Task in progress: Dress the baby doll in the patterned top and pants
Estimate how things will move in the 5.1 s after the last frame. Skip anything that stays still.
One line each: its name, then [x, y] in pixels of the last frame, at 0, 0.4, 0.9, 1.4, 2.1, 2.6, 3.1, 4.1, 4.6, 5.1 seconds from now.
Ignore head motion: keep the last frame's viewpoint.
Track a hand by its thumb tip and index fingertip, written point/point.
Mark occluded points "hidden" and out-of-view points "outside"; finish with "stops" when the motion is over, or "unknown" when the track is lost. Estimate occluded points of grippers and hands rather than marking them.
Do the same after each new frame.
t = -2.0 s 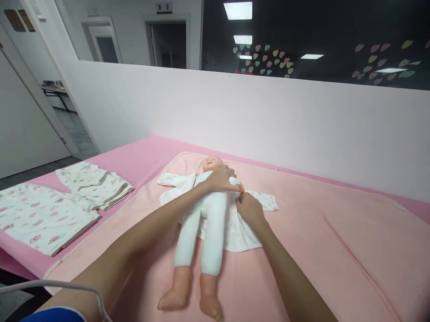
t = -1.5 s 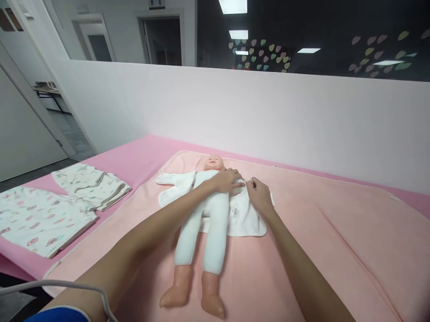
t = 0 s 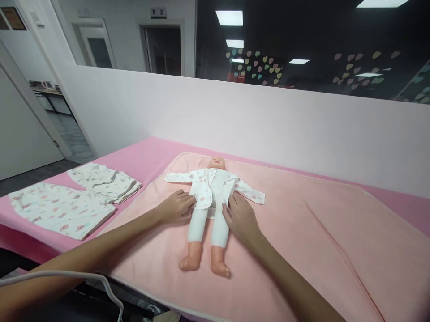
white patterned baby top: [212, 189] [212, 188] [215, 192] [213, 189] [223, 185] [223, 183] [222, 183] [211, 195] stops
white pink-patterned baby pants: [62, 209] [62, 209] [62, 209] [62, 209] [62, 209] [62, 209] [62, 209] [64, 209] outside [252, 193]
left hand: [188, 208]/[190, 207] [206, 189]/[203, 190] [222, 166]/[219, 175] [190, 186]/[192, 174] [193, 174]/[197, 165] [179, 167]/[181, 165] [179, 169]/[180, 166] [24, 200]/[8, 200] outside [222, 84]/[222, 94]
right hand: [227, 204]/[228, 208] [229, 212]/[228, 214] [229, 213]/[229, 216] [252, 197]/[252, 190] [266, 192]/[265, 184] [274, 192]/[275, 188] [276, 190]/[276, 196] unknown

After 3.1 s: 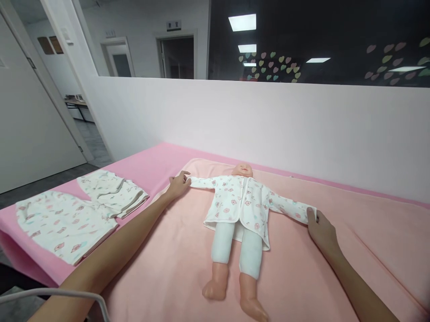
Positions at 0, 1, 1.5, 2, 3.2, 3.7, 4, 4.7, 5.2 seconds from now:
white pink-patterned baby pants: [66, 224] [69, 220] outside hidden [289, 320] [253, 291] [252, 287] [274, 247] [277, 226]
left hand: [189, 178]/[190, 174] [26, 211]/[11, 210] unknown

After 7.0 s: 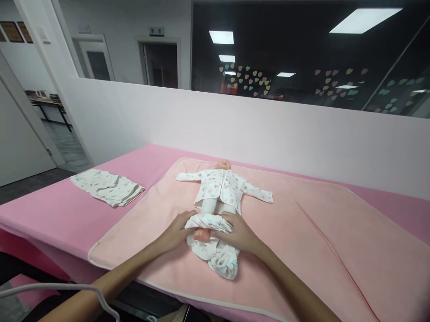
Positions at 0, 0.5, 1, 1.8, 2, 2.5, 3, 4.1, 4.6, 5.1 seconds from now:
white pink-patterned baby pants: [215, 241] [220, 241] [218, 239] [224, 245] [223, 241] [221, 240] [217, 232] [217, 233] [217, 230] [218, 242]
left hand: [202, 223]/[205, 222] [237, 214]/[233, 219] [229, 213]/[227, 218] [227, 210]/[222, 218] [226, 217]/[222, 219] [223, 223]/[230, 219] [219, 217]/[228, 218] [220, 223]/[229, 222] [213, 229]/[227, 226] [224, 239]/[227, 234]
right hand: [212, 229]/[214, 229] [233, 212]/[228, 209] [234, 210]/[230, 215] [230, 228]/[221, 226] [231, 211]/[227, 211] [225, 221]/[226, 225] [232, 212]/[225, 213] [230, 225]/[220, 224] unknown

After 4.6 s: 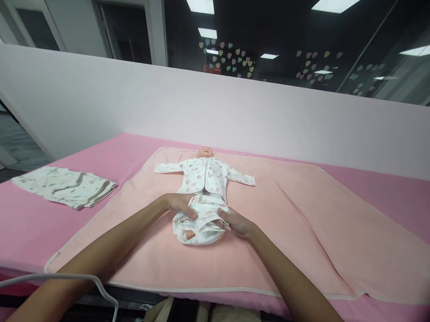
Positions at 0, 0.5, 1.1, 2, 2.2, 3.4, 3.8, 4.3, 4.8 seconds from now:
baby doll: [204, 187] [204, 187] [207, 192] [206, 167] stops
white pink-patterned baby pants: [201, 220] [202, 231] [214, 235] [205, 226] [205, 226] [201, 224] [207, 221] [205, 214] [203, 209]
left hand: [195, 220]/[211, 215] [207, 229]/[211, 223] [211, 229]/[215, 218] [201, 189]/[197, 185] [194, 176]/[191, 180] [200, 231]/[203, 218] [205, 220]/[203, 212] [198, 191]/[191, 198] [194, 186]/[189, 192]

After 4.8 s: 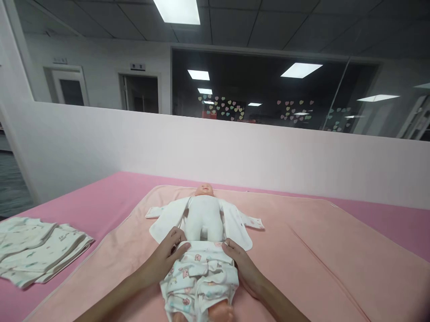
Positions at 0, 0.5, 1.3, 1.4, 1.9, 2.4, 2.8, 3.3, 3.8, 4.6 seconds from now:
baby doll: [204, 228] [204, 228] [204, 228] [204, 228] [204, 228] [196, 221] [196, 223] [196, 221] [200, 222] [199, 225]
white pink-patterned baby pants: [200, 276] [198, 263] [199, 260] [198, 259] [196, 258] [197, 252] [197, 247] [197, 244] [200, 244] [197, 236]
left hand: [189, 241]/[182, 249] [188, 218]/[185, 226] [191, 215]/[184, 225] [191, 216]/[186, 225] [190, 213]/[184, 222] [188, 210]/[185, 218] [188, 205]/[184, 213] [187, 205]/[185, 214] [194, 198]/[190, 205] [163, 290]/[160, 277]
right hand: [222, 243]/[227, 254] [216, 225]/[217, 232] [213, 216]/[220, 227] [212, 217]/[219, 229] [212, 216]/[217, 224] [215, 210]/[211, 220] [213, 207]/[218, 218] [216, 207]/[213, 215] [214, 200]/[219, 210] [192, 288]/[189, 284]

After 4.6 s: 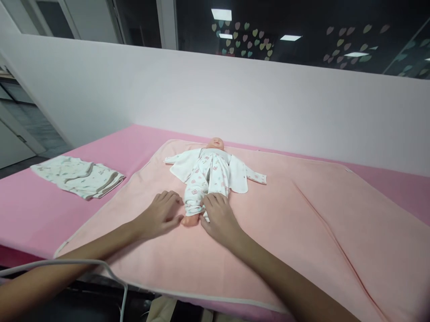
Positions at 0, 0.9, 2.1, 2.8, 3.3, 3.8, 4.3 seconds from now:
white pink-patterned baby pants: [208, 182] [202, 199] stops
left hand: [183, 212]/[180, 205] [168, 234]/[171, 220] [182, 183]/[184, 184] [188, 188]/[186, 188] [194, 194]/[196, 192] [187, 194]/[182, 194] [176, 173]/[168, 174]
right hand: [204, 214]/[202, 211] [210, 231]/[212, 218] [240, 209]/[236, 203] [231, 195]/[231, 198] [228, 195]/[230, 199] [229, 197]/[230, 202] [246, 188]/[253, 192]

